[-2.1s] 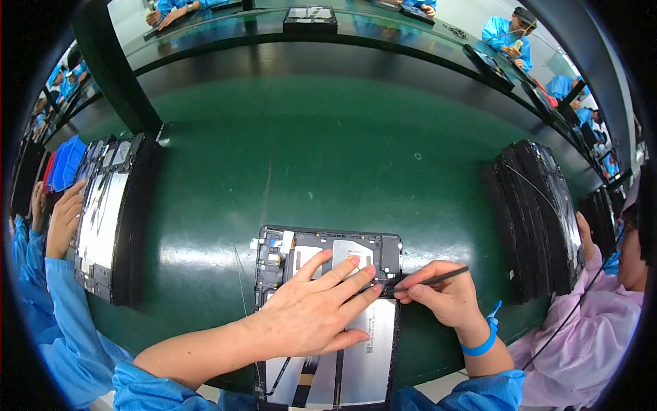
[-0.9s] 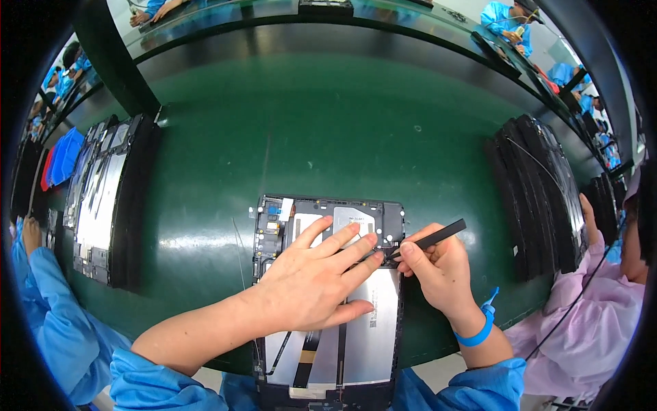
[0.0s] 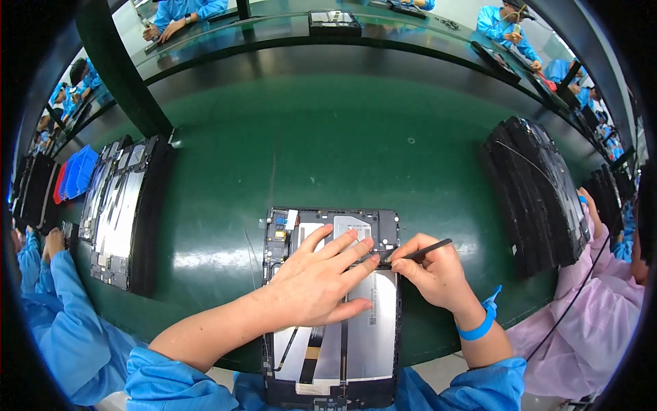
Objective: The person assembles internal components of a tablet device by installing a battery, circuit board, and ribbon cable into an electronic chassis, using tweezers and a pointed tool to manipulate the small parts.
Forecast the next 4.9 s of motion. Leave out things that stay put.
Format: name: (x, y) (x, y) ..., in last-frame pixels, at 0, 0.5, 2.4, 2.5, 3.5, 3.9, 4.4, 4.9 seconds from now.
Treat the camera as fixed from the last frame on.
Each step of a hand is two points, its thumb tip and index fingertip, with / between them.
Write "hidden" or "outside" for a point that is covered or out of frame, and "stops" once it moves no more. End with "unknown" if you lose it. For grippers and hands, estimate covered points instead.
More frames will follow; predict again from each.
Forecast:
black tweezers: (423, 251) (423, 242) (296, 320) (296, 322) (285, 304) (270, 290) (281, 284) (279, 283)
left hand: (366, 302)/(371, 259) (369, 295)/(375, 250) (289, 375)/(281, 352) (289, 375)/(281, 352) (289, 383)/(280, 356) (298, 371)/(279, 332) (297, 367)/(278, 323) (299, 368)/(282, 324)
right hand: (393, 263)/(395, 260) (399, 252)/(397, 246) (294, 343)/(285, 331) (294, 343)/(285, 332) (286, 319)/(284, 308) (279, 313)/(287, 295) (286, 307)/(289, 296) (289, 304)/(294, 292)

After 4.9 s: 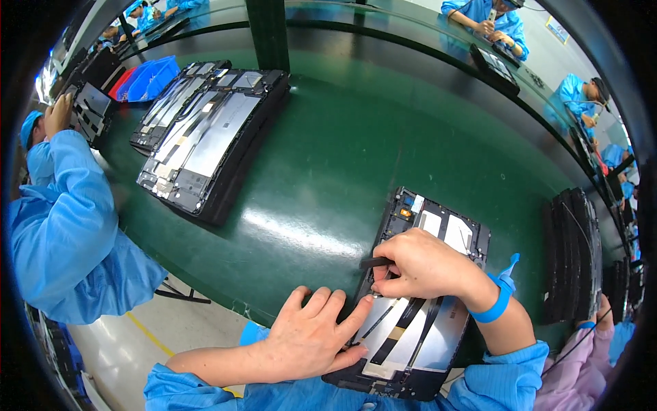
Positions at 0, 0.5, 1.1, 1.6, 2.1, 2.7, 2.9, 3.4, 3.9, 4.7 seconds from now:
black tweezers: (378, 262) (410, 232) (391, 211) (397, 208) (417, 256) (414, 265) (417, 261) (462, 207) (408, 216) (409, 206)
left hand: (362, 350)/(363, 302) (363, 344)/(365, 299) (381, 247)/(372, 221) (381, 245)/(373, 219) (384, 242)/(377, 217) (384, 247)/(375, 221) (383, 248)/(375, 221) (384, 248)/(377, 221) (381, 245)/(373, 218) (364, 266)/(377, 243)
right hand: (382, 285)/(388, 275) (399, 255)/(406, 245) (395, 231)/(401, 226) (400, 216)/(404, 210) (396, 273)/(394, 268) (383, 279)/(389, 271) (385, 272)/(392, 265) (431, 209)/(423, 210) (394, 237)/(408, 226) (402, 229)/(404, 219)

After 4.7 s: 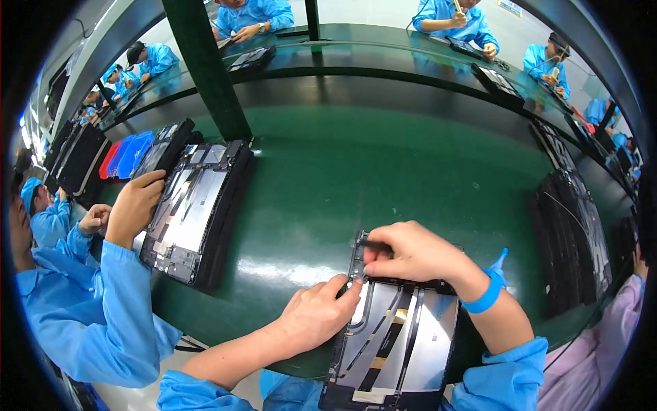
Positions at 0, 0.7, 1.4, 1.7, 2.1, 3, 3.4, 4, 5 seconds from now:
open black tablet chassis: (396, 327) (398, 322) (390, 300) (273, 253) (199, 207) stops
open black tablet chassis: (583, 234) (583, 234) (583, 234) (583, 234) (583, 234) (568, 227) (540, 233) (367, 290) (381, 317)
black tweezers: (376, 246) (499, 272) (452, 349) (325, 284) hidden hidden hidden hidden (448, 249)
left hand: (347, 306)/(355, 284) (317, 342)/(302, 299) (321, 375)/(319, 337) (207, 302)/(215, 290) (149, 252)/(144, 247) (576, 286)/(552, 249) (505, 308)/(499, 233) (327, 378)/(321, 340) (323, 404)/(323, 376)
right hand: (371, 269)/(375, 257) (481, 276)/(470, 282) (427, 366)/(428, 352) (300, 304)/(323, 284) (235, 255)/(248, 247) (591, 237)/(596, 237) (556, 255)/(564, 256) (426, 253)/(440, 227) (433, 269)/(451, 244)

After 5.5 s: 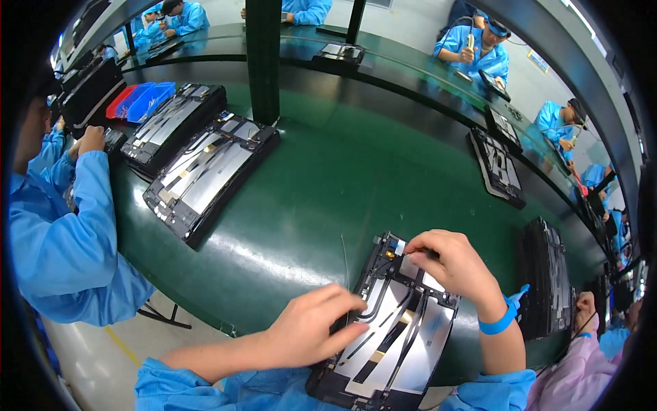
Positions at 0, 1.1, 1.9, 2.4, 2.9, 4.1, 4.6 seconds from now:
open black tablet chassis: (392, 327) (395, 320) (399, 316) (407, 313) (411, 310) (410, 313) (423, 305)
black tweezers: (431, 254) (416, 270) (417, 268) (415, 271) (417, 274) (414, 286) (399, 303)
left hand: (360, 328)/(361, 309) (368, 287)/(360, 282) (370, 289)/(361, 283) (368, 290)/(360, 283) (370, 289)/(362, 283) (373, 287)/(364, 283) (373, 278)/(390, 234)
right hand: (413, 258)/(413, 251) (403, 273)/(410, 264) (401, 274)/(408, 270) (401, 274)/(407, 269) (403, 275)/(410, 271) (405, 291)/(413, 288) (396, 302)/(405, 299)

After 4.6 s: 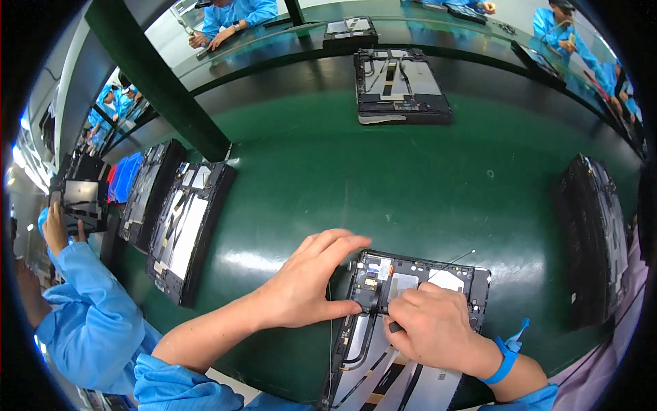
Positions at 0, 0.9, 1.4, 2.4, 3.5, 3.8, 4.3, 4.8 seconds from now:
open black tablet chassis: (406, 344) (411, 345) (425, 372) (440, 369) (435, 362) (431, 360) (436, 361) (436, 357)
black tweezers: (395, 326) (393, 325) (485, 301) (514, 305) (511, 299) (512, 298) (512, 296) (537, 303)
left hand: (354, 305)/(363, 246) (360, 301)/(406, 234) (413, 296)/(440, 252) (456, 343)/(459, 311) (472, 353)/(488, 321) (466, 363)/(480, 318) (470, 362)/(483, 317) (470, 364)/(484, 324)
right hand: (392, 325)/(402, 321) (395, 327)/(402, 319) (464, 308)/(477, 301) (498, 318)/(503, 312) (500, 323)/(506, 307) (499, 315)/(505, 301) (498, 322)/(506, 304) (506, 313)/(508, 314)

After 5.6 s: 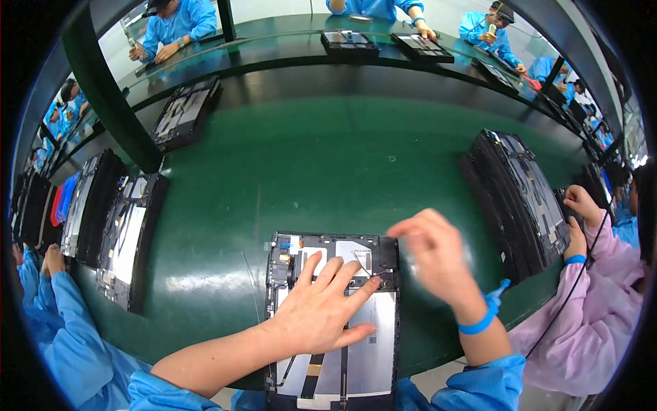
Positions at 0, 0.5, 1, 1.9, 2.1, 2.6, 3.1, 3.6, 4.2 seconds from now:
open black tablet chassis: (333, 321) (333, 315) (332, 319) (331, 326) (332, 322) (308, 343) (313, 339) (307, 341) (316, 333)
black tweezers: (429, 278) (428, 285) (428, 290) (423, 288) (409, 304) (457, 276) (308, 320) (264, 305) hidden
right hand: (393, 242)/(394, 237) (407, 296)/(404, 287) (401, 298)/(403, 289) (396, 284)/(402, 285) (387, 297)/(393, 292) (444, 267)/(441, 269) (295, 316)/(289, 312) (271, 326)/(267, 312) (288, 356)/(281, 349)

